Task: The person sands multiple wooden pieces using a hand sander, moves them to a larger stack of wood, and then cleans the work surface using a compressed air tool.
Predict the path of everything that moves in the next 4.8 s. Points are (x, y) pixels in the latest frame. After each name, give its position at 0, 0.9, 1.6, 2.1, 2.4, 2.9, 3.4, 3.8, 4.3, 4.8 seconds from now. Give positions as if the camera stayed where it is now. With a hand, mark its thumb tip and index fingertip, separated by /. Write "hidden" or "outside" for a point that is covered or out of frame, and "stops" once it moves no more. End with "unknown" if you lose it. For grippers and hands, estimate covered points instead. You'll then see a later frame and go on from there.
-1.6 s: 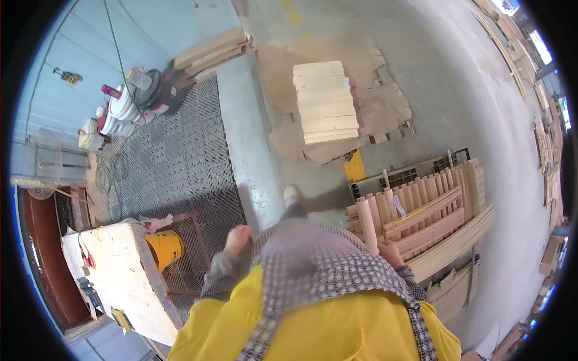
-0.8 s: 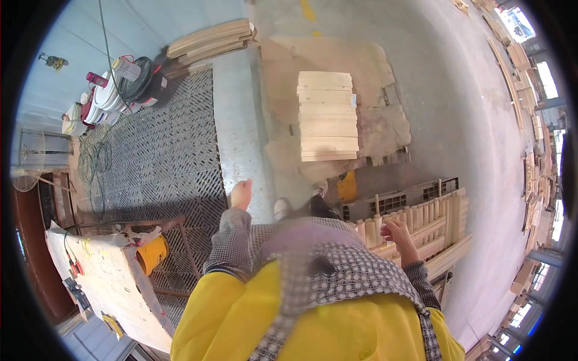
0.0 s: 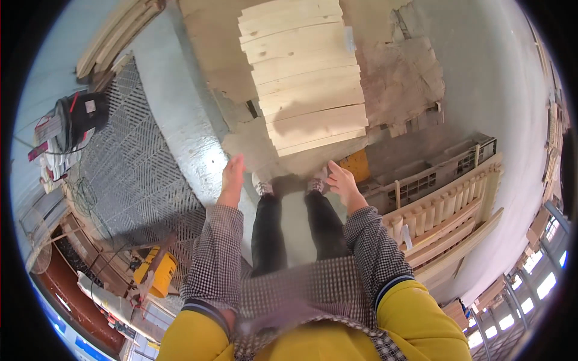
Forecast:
bundle of pale wooden slats: (318, 125) (316, 127) (327, 136) (327, 137) (327, 139) (328, 142) (341, 152) (347, 204) (225, 334) outside
left hand: (241, 155)/(241, 158) (275, 105)/(266, 104) (289, 137)/(286, 140) (298, 133)/(294, 131) (302, 128)/(299, 133) (306, 133)/(304, 137) (313, 147)/(317, 142) (297, 211)/(301, 200) (202, 347)/(189, 322) outside
right hand: (330, 162)/(330, 168) (333, 138)/(328, 137) (345, 153)/(338, 153) (337, 160)/(330, 159) (336, 163)/(329, 160) (338, 163)/(331, 160) (343, 180)/(346, 171) (363, 247)/(362, 230) (323, 351)/(313, 331) outside

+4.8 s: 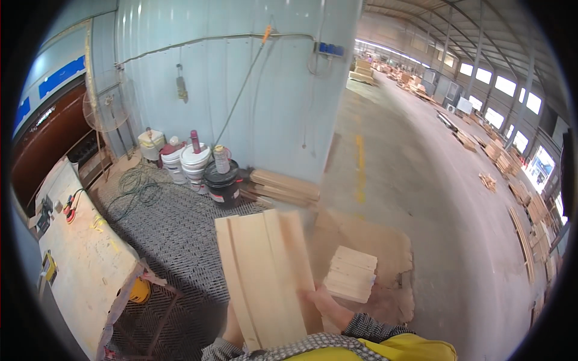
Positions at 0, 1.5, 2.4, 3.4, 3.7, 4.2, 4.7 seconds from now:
bundle of pale wooden slats: (266, 280) (107, 249) (83, 282) (78, 285) (74, 283) (74, 285) (68, 291)
left hand: (251, 301)/(256, 295) (120, 284)/(119, 282) (82, 290)/(89, 285) (88, 306)/(90, 306) (85, 304)/(87, 303) (87, 309)/(90, 307) (79, 320)/(86, 315)
right hand: (298, 292)/(296, 287) (132, 249)/(134, 251) (100, 272)/(105, 280) (92, 277)/(103, 281) (87, 271)/(94, 272) (87, 281)/(93, 284) (82, 292)/(87, 293)

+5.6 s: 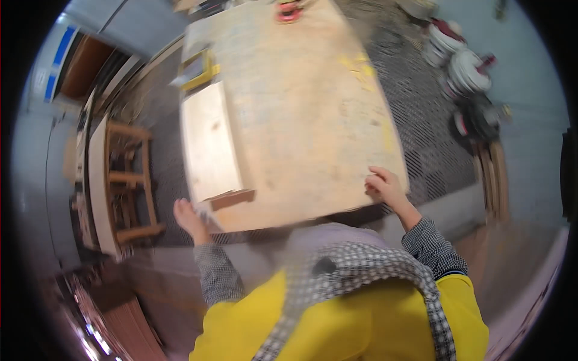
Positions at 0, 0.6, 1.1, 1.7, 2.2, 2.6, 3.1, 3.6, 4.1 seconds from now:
left hand: (183, 201)/(181, 199) (399, 193)/(406, 184) (459, 201)/(463, 197) (482, 246)/(480, 242) (470, 256)/(465, 252) (453, 262)/(449, 256) (442, 269)/(437, 265) stops
right hand: (371, 177)/(367, 171) (401, 277)/(399, 279) (398, 285)/(394, 286) (418, 294)/(413, 292) (430, 293)/(426, 290) (433, 278)/(422, 275) (429, 279)/(425, 275) stops

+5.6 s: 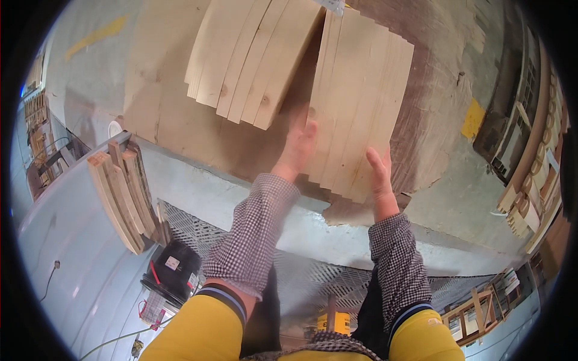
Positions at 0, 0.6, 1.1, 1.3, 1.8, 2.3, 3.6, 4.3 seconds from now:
bundle of pale wooden slats with a paper label: (357, 106) (359, 119) outside hidden hidden hidden outside outside
left hand: (315, 125)/(305, 108) (301, 116)/(323, 116) (299, 338)/(316, 305) outside unknown
right hand: (368, 149)/(376, 130) (384, 164)/(380, 141) (374, 352)/(363, 325) outside unknown

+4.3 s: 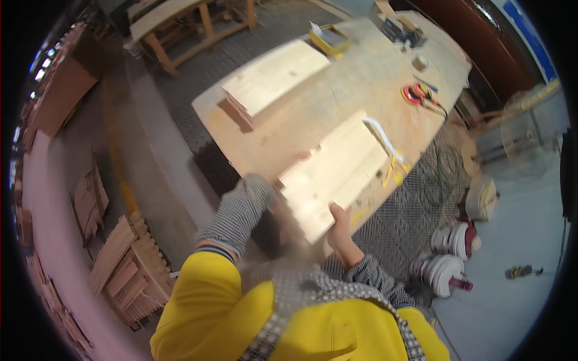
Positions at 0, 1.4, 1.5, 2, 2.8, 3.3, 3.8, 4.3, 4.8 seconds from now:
bundle of pale wooden slats with a paper label: (334, 176) (313, 161) (313, 159) (318, 155) (305, 167) (303, 188) (305, 194) (297, 200) (300, 197)
blue-handled scraper: (425, 83) (425, 83) (425, 83) (425, 83) (425, 83) (425, 83) (425, 83) (420, 85) (415, 66)
left hand: (309, 153)/(313, 154) (256, 196)/(269, 181) (258, 192)/(268, 181) (282, 207)/(274, 200) (277, 218)/(277, 211) (254, 190)/(263, 185) (258, 186)/(263, 185) (247, 197)/(254, 198) (251, 193)/(258, 191)
right hand: (332, 206)/(331, 194) (346, 163)/(338, 176) (347, 161)/(338, 174) (355, 202)/(351, 199) (393, 166)/(386, 161) (389, 113)/(383, 110) (386, 82)/(383, 78) (425, 88)/(425, 87) (416, 70)/(413, 64)

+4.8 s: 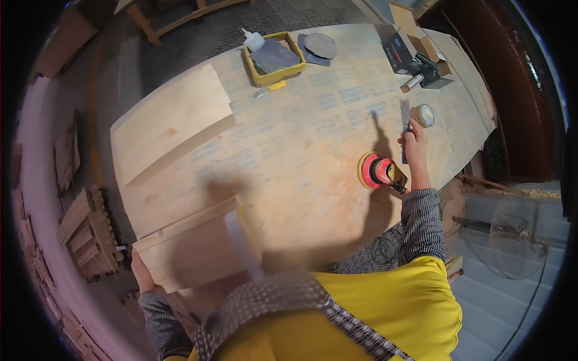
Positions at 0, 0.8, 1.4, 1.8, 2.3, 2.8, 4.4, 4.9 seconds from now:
bundle of pale wooden slats with a paper label: (194, 248) (196, 244) (200, 233) (180, 208) (170, 205) (165, 212) stops
blue-handled scraper: (406, 129) (280, 221) (263, 204) (252, 192) (241, 202) (240, 300) (351, 348) (399, 360)
left hand: (134, 248)/(146, 243) (172, 287)/(166, 287) (172, 264)/(182, 250) (156, 242)/(169, 230) (157, 249)/(170, 242) (238, 279)/(250, 284) (349, 344)/(343, 346) outside/(400, 350)
right hand: (406, 133)/(407, 120) (282, 213)/(279, 199) (273, 208)/(265, 217) (244, 193)/(250, 180) (239, 210)/(251, 187) (243, 309)/(243, 291) unknown

